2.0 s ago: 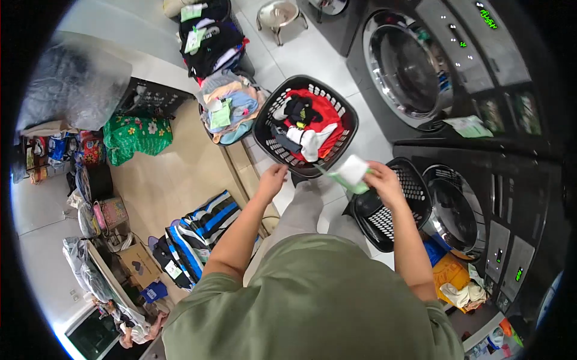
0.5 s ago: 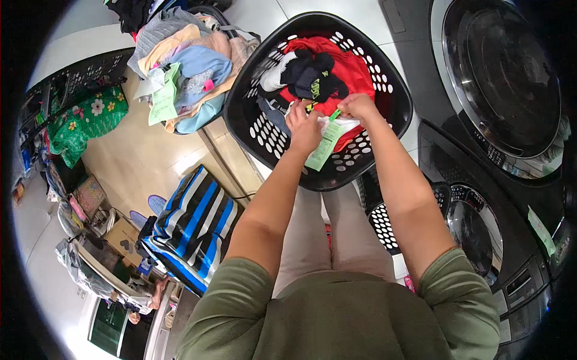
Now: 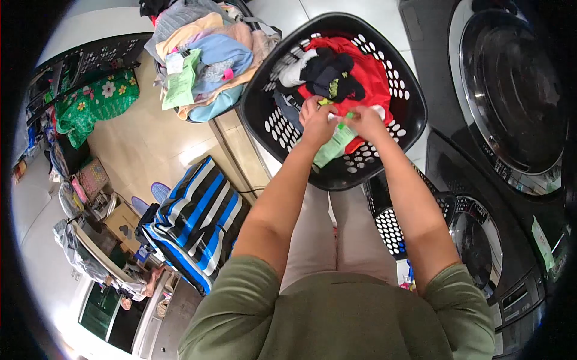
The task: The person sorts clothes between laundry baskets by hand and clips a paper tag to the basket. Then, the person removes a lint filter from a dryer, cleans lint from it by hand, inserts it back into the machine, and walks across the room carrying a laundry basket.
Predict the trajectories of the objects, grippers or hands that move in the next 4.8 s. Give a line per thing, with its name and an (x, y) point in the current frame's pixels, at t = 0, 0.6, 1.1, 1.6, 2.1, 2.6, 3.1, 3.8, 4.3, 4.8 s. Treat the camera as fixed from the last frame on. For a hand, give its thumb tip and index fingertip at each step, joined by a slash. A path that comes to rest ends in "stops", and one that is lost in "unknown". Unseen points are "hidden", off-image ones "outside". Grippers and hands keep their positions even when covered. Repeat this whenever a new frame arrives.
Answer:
green and white paper tag with green clip: (334, 144) (122, 106) stops
black laundry basket with red, black and white clothes: (334, 99) (326, 128) (111, 359) (71, 190) (105, 102) (111, 108) stops
left hand: (338, 121)/(333, 110) (291, 201)/(282, 177) (145, 351)/(130, 334) (96, 238)/(89, 226) (130, 127)/(133, 126) (160, 165)/(168, 162) (238, 146)/(238, 150) (356, 261)/(358, 243) (273, 272)/(272, 260) (369, 355)/(372, 339)
right hand: (344, 120)/(352, 111) (425, 153)/(422, 131) unknown

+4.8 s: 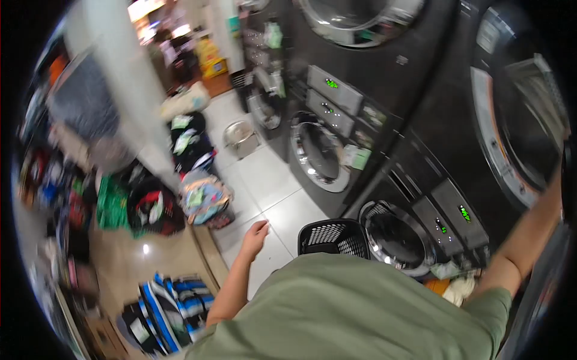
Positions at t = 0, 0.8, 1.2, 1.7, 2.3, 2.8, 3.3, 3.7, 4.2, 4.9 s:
mesh dryer lint filter: (541, 103) (394, 222) (377, 212) (414, 244) (513, 204) (554, 141) (542, 130) (535, 136) (536, 143) (527, 171)
left hand: (267, 226)/(267, 223) (355, 204)/(372, 195) (326, 187)/(349, 181) (376, 217)/(389, 206) (497, 131)/(497, 133) (523, 102)/(514, 93) (509, 90)/(504, 65) (531, 109)/(542, 94) (539, 113)/(542, 96) (504, 162)/(513, 141)

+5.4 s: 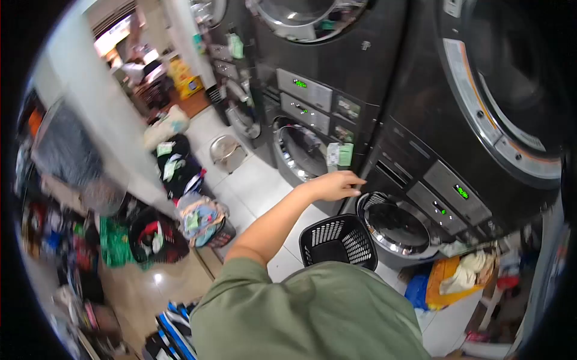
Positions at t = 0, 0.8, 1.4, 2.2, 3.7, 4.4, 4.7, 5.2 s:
round glass dryer door: hidden (515, 160) (503, 112) (520, 74) stops
empty black laundry basket: (338, 246) (338, 246) (338, 246) (338, 246) (338, 246) (338, 246) (321, 228) (227, 178)

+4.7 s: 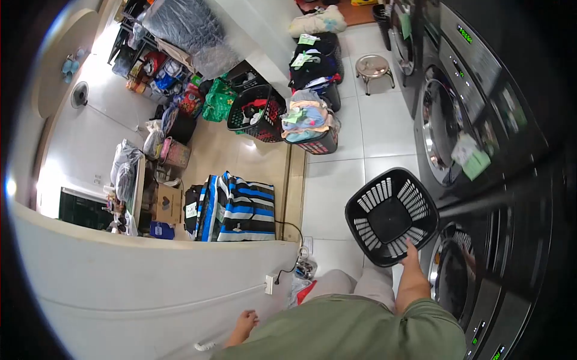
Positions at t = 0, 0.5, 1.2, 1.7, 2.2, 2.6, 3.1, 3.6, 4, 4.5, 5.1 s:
empty black laundry basket: (391, 217) (358, 128) outside outside outside (385, 2) (385, 12) stops
left hand: (258, 312)/(257, 311) (280, 235)/(281, 239) (305, 80)/(306, 82) (296, 54)/(296, 57) (312, 66)/(313, 72) (332, 59)/(332, 67) (351, 86)/(351, 97) (369, 135)/(371, 140) (390, 127)/(391, 137) (392, 289)/(392, 291) (396, 276)/(394, 281)
right hand: (408, 237)/(403, 241) (370, 126)/(371, 125) outside outside outside outside/(377, 0) (359, 32)/(359, 35) (347, 43)/(346, 45) (309, 59)/(308, 60) (330, 123)/(327, 126) (328, 152)/(326, 152)

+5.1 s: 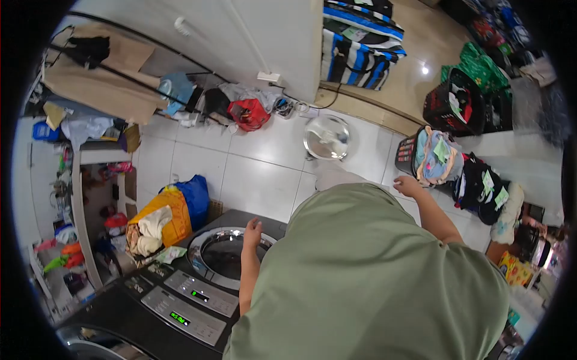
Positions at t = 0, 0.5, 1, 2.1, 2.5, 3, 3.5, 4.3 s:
left hand: (261, 223)/(257, 218) (285, 215)/(284, 211) (337, 174)/(335, 171) (522, 238)/(522, 236) (518, 230)/(517, 227) (536, 246)/(535, 244) (536, 245)/(536, 241) (538, 266)/(538, 265)
right hand: (395, 188)/(396, 183) (401, 190)/(402, 185) (427, 255)/(427, 254) (496, 272)/(494, 271) (511, 281)/(509, 280) (509, 276)/(506, 278) (528, 280)/(527, 281) (527, 285)/(526, 285)

